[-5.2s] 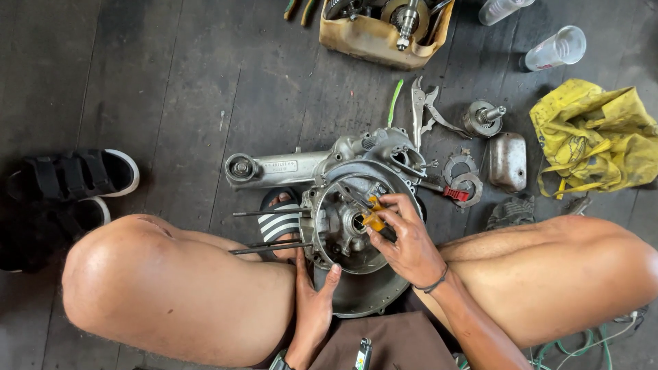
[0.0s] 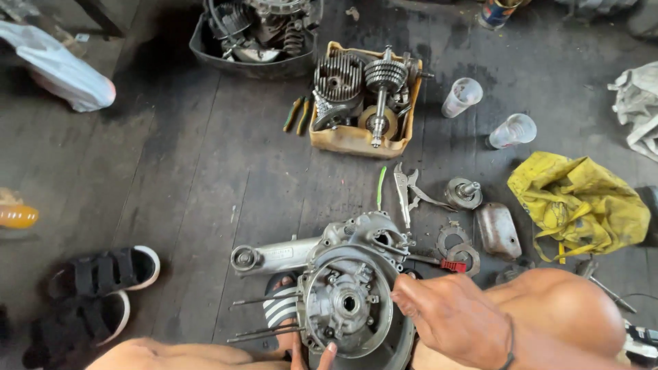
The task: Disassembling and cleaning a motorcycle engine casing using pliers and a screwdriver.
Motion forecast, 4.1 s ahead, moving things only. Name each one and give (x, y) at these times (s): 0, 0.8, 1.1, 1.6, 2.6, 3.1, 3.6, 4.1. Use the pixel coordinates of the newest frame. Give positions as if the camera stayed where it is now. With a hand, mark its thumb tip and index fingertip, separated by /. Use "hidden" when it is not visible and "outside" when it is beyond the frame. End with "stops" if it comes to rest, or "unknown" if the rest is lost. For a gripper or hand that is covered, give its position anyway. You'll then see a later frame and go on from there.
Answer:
metal engine casing: (344, 288) (345, 282) (347, 274) (346, 274) (344, 273) (342, 280) (336, 276) (335, 278)
left hand: (331, 355)/(302, 324) (332, 337)/(301, 312) (333, 331)/(303, 305) (332, 331)/(301, 305) (334, 335)/(303, 314) (331, 340)/(301, 320) (326, 335)/(295, 314) (325, 336)/(295, 312)
right hand: (407, 308)/(411, 305) (359, 304)/(360, 300) (350, 311)/(354, 302) (350, 314)/(354, 309) (350, 309)/(354, 305) (348, 304)/(350, 301) (343, 303)/(349, 300) (352, 283)/(354, 273)

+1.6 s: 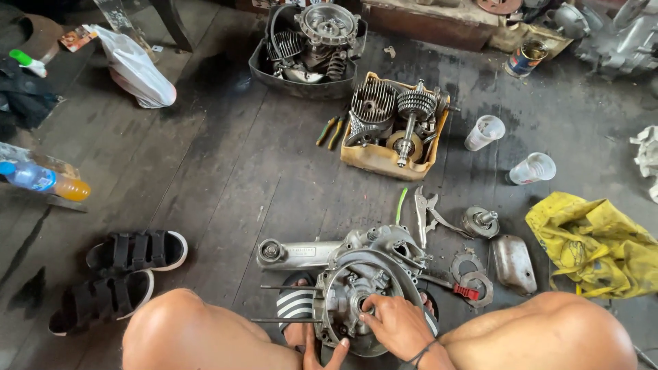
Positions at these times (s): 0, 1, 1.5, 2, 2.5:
right hand: (366, 317)/(370, 315) (367, 312)/(370, 311) (366, 307)/(367, 306) (361, 305)/(367, 305) (372, 287)/(373, 280)

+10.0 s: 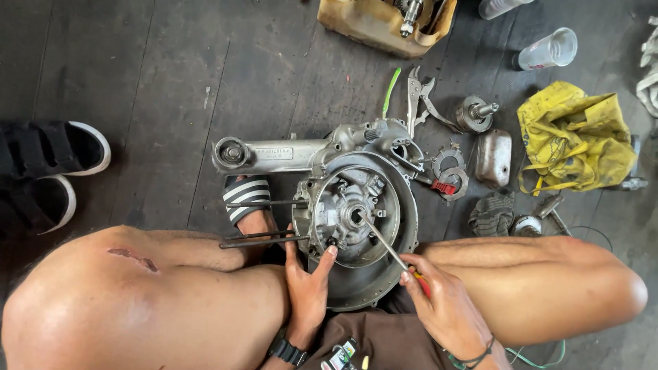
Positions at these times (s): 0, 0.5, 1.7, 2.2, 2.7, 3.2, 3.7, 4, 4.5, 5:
red and yellow handled screwdriver: (396, 257) (387, 259) (386, 251) (385, 252) (386, 252) (386, 246) (386, 240) (387, 233) (387, 230) (387, 225)
left hand: (333, 251)/(299, 223) (331, 252)/(300, 223) (328, 253)/(300, 223) (327, 253)/(300, 226) (324, 256)/(298, 227) (324, 256)/(296, 229) (324, 252)/(297, 226) (321, 254)/(291, 233) (320, 252)/(286, 235) (318, 250)/(284, 231)
right hand: (407, 281)/(403, 259) (393, 275)/(391, 263) (395, 271)/(394, 254) (393, 271)/(394, 257) (395, 270)/(394, 258) (394, 266)/(394, 255) (396, 260)/(394, 246) (402, 254)/(397, 238) (400, 246)/(397, 232) (408, 219)/(416, 233)

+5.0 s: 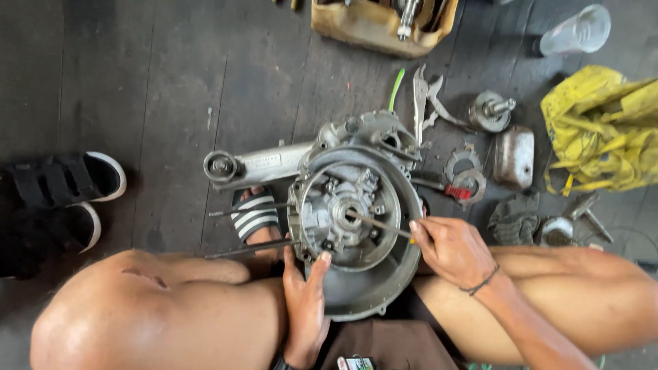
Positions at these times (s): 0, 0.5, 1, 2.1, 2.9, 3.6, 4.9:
red and yellow handled screwdriver: (396, 230) (398, 228) (400, 218) (410, 202) (405, 207) (408, 200) (414, 258)
left hand: (325, 257)/(295, 238) (325, 258)/(294, 244) (325, 258)/(297, 241) (328, 256)/(304, 232) (325, 247)/(312, 230) (327, 253)/(304, 234) (339, 260)/(307, 231)
right hand: (417, 224)/(426, 238) (425, 222)/(434, 229) (432, 208)/(447, 220) (435, 185)/(451, 192) (429, 193)/(447, 205) (433, 184)/(454, 189) (429, 294)/(426, 266)

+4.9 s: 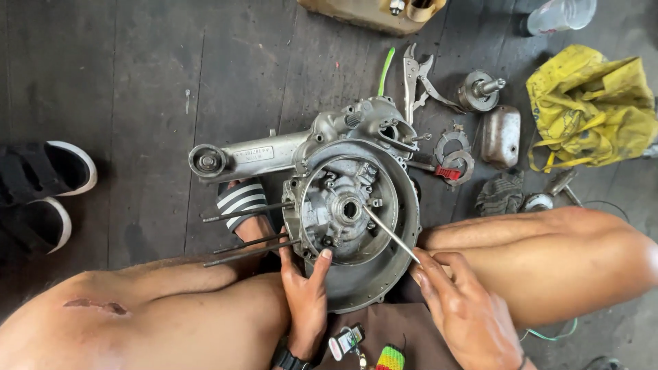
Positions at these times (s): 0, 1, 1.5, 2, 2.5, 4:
red and yellow handled screwdriver: (405, 248) (394, 253) (408, 245) (396, 252) (392, 247) (388, 253)
left hand: (328, 254)/(293, 226) (336, 260)/(306, 231) (340, 261)/(294, 228) (339, 260)/(296, 228) stops
right hand: (422, 283)/(417, 256) (404, 290)/(396, 248) (426, 281)/(415, 245) (410, 295)/(398, 252) (402, 292)/(390, 246) (394, 287)/(388, 249)

